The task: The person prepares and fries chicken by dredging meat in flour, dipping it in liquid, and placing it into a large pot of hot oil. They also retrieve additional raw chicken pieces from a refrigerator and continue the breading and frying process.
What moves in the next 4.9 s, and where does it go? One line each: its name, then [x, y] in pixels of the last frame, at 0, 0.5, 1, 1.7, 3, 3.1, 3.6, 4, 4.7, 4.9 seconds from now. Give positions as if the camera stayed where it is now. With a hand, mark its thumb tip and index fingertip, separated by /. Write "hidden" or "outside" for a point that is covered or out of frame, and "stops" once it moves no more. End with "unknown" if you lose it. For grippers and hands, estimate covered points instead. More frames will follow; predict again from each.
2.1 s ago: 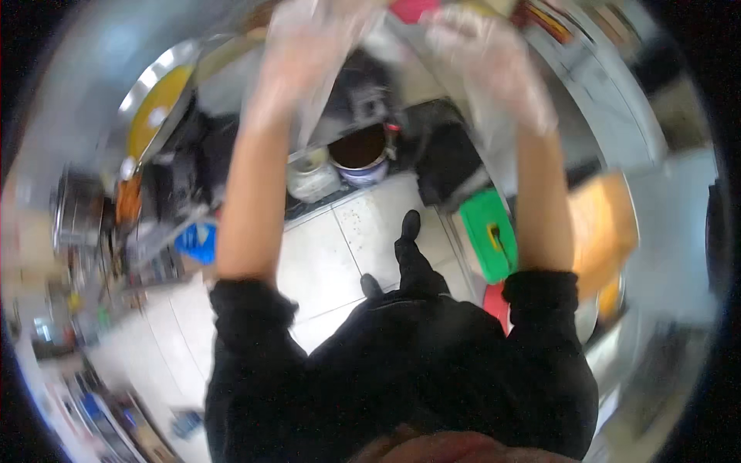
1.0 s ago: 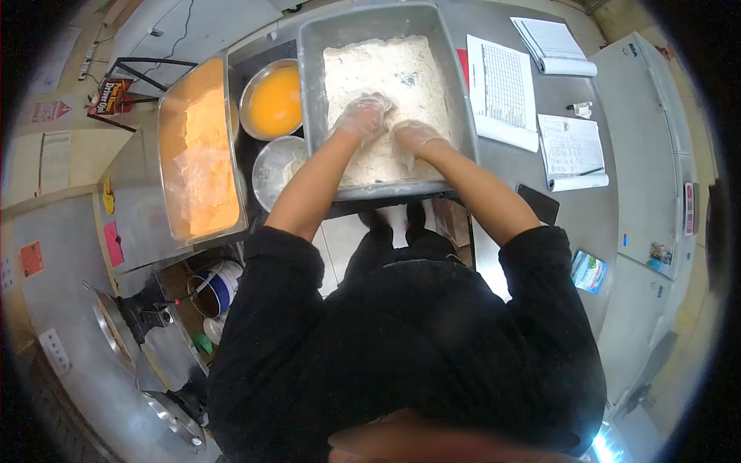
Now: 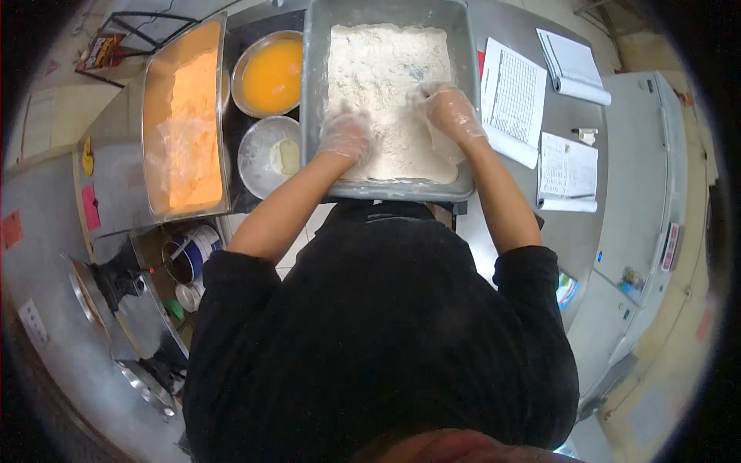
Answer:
flour-coated chicken piece: hidden [429, 97] [440, 82] [105, 366] [84, 340] hidden hidden hidden hidden hidden
left hand: [370, 135]/[362, 120] [373, 117]/[364, 105] [406, 90]/[407, 76] [239, 369]/[237, 362] [196, 367]/[195, 361] [198, 360]/[191, 353] [221, 323]/[225, 320] [294, 163]/[297, 142] [419, 303]/[419, 290] [396, 294]/[396, 285]
right hand: [418, 100]/[429, 94] [421, 91]/[436, 85] [437, 79]/[440, 68] [101, 370]/[102, 366] [83, 354]/[77, 349] [97, 362]/[90, 354] [229, 374]/[219, 351] [405, 333]/[401, 299] [441, 404]/[443, 416] [453, 404]/[459, 412]

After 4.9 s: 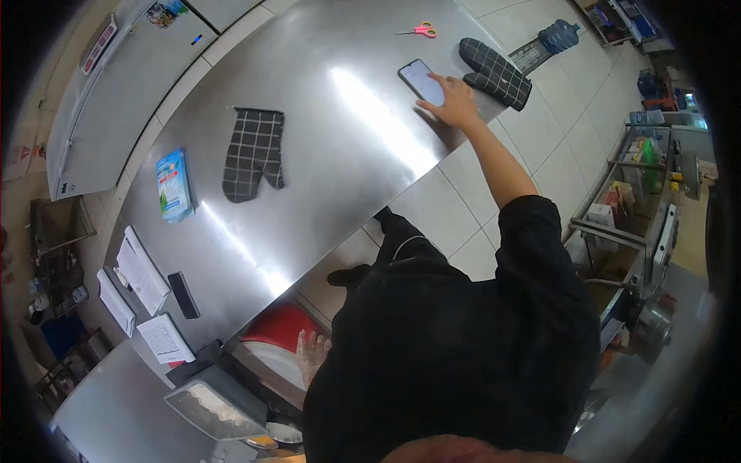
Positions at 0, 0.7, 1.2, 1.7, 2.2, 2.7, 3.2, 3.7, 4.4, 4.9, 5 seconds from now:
dial probe thermometer: [562, 424] [562, 424] [562, 424] [562, 424] [562, 424] [562, 424] [562, 424] [555, 421] outside outside outside
left hand: [298, 340]/[300, 331] [311, 331]/[312, 326] [280, 361]/[282, 325] [252, 439]/[235, 403] [259, 402]/[251, 390] [443, 410]/[459, 426] [518, 200]/[518, 191] [520, 211]/[519, 205] [522, 215]/[518, 210] [511, 240]/[514, 236] [512, 255]/[513, 248]
right hand: [422, 105]/[433, 75] [449, 117]/[451, 96] [401, 143]/[395, 129] [242, 381]/[241, 377] [167, 359]/[158, 361] [444, 407]/[445, 396] [578, 411]/[580, 413] [575, 417]/[580, 422] [598, 448]/[599, 453] outside outside

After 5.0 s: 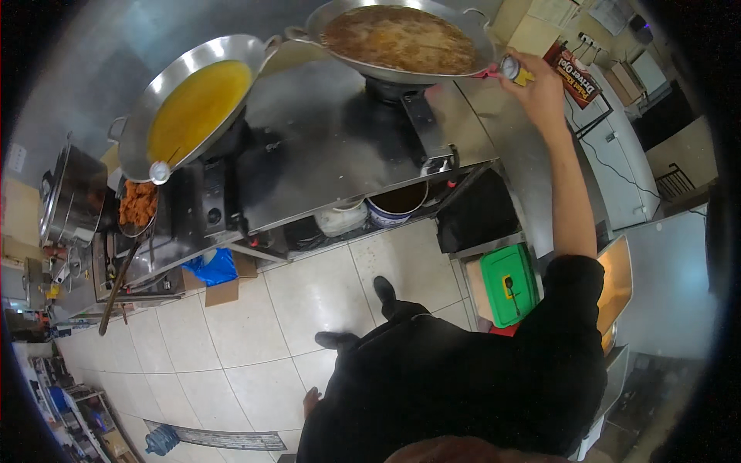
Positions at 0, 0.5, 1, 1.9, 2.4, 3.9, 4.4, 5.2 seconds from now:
dial probe thermometer: [509, 67] [481, 73] [447, 71] [427, 65] stops
left hand: [319, 386]/[314, 384] [332, 372]/[326, 370] [339, 373]/[331, 370] [339, 369]/[332, 366] [304, 349]/[298, 344] outside [580, 411]/[580, 407] [600, 411]/[601, 408]
right hand: [504, 73]/[512, 49] [480, 83]/[482, 59] [450, 82]/[449, 57] [432, 73]/[436, 50] [367, 267]/[359, 265] outside [566, 448]/[569, 446] [598, 417]/[601, 415]

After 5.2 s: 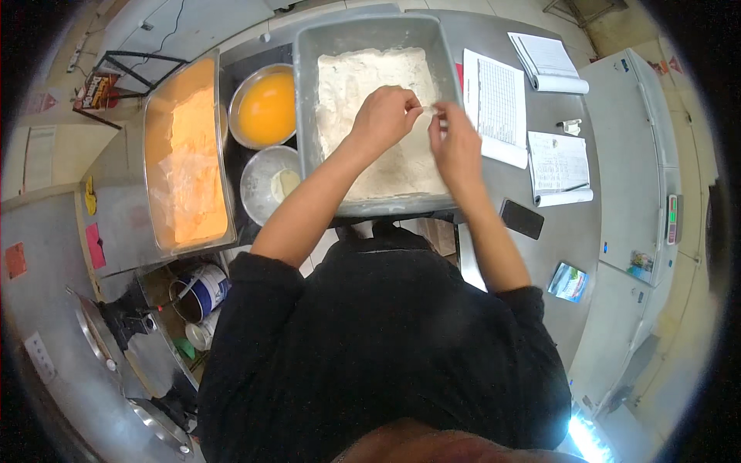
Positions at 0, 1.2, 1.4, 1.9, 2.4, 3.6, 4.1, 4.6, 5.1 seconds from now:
left hand: [419, 114]/[417, 108] [420, 167]/[418, 163] [420, 167]/[418, 162] [412, 140]/[410, 136] [410, 145]/[406, 138] [363, 268]/[369, 240] [404, 423]/[412, 432] outside outside
right hand: [433, 121]/[433, 110] [447, 124]/[426, 117] [437, 116]/[424, 110] [409, 151]/[410, 145] [443, 95]/[410, 82] [496, 173]/[463, 135] [415, 448]/[430, 426] outside/[381, 457] outside

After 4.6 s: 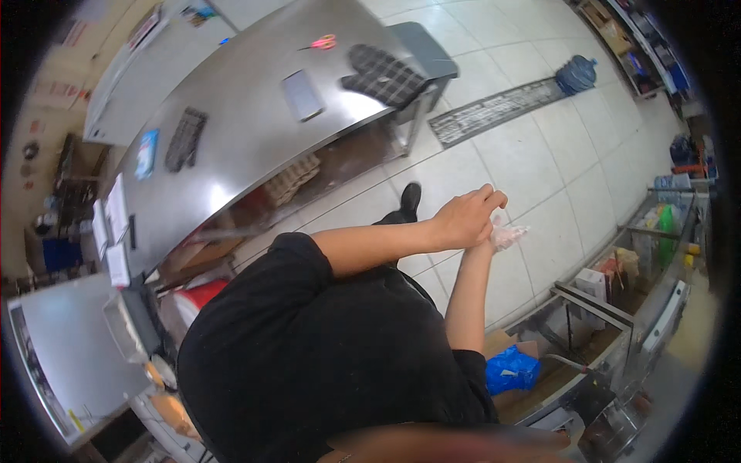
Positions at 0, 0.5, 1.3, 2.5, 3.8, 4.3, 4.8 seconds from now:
left hand: [487, 221]/[500, 205] [595, 119]/[595, 118] outside outside unknown
right hand: [528, 234]/[510, 211] [593, 152]/[578, 142] outside outside outside outside unknown

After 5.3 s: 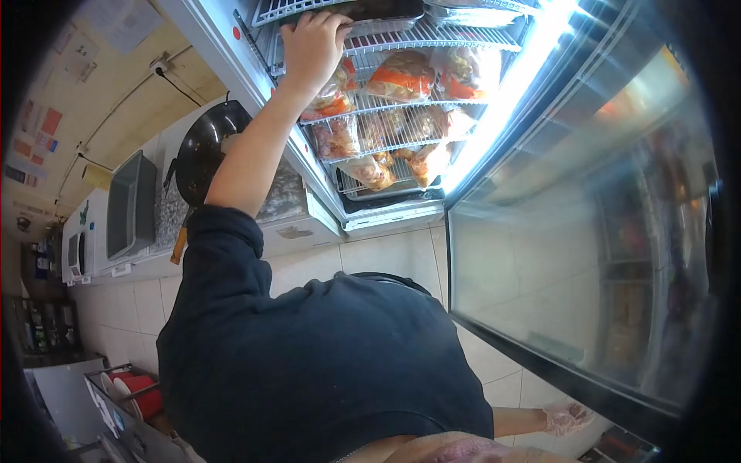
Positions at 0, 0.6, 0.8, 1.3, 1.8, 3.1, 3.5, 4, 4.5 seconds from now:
deep steel tray of raw chicken: [359, 15] [324, 29] [311, 37] [269, 72] [331, 207] [337, 294] [331, 291] [344, 307] [428, 199]
raw chicken piece: hidden hidden hidden hidden [392, 85] [282, 243] [260, 252] [267, 256] [418, 57]
left hand: [345, 34]/[345, 24] [300, 49]/[301, 43] [299, 65]/[298, 57] [238, 86]/[263, 75] [225, 285]/[242, 228] [414, 346]/[362, 364] [419, 325]/[367, 354] [459, 329]/[397, 369] [579, 242]/[532, 269]
right hand: [575, 368]/[580, 364] [558, 370]/[569, 358] [546, 276]/[555, 249] [408, 49]/[388, 44] [427, 264]/[422, 257] [355, 219]/[352, 225] [343, 199]/[343, 228] [311, 255]/[267, 273] [451, 77]/[418, 78]

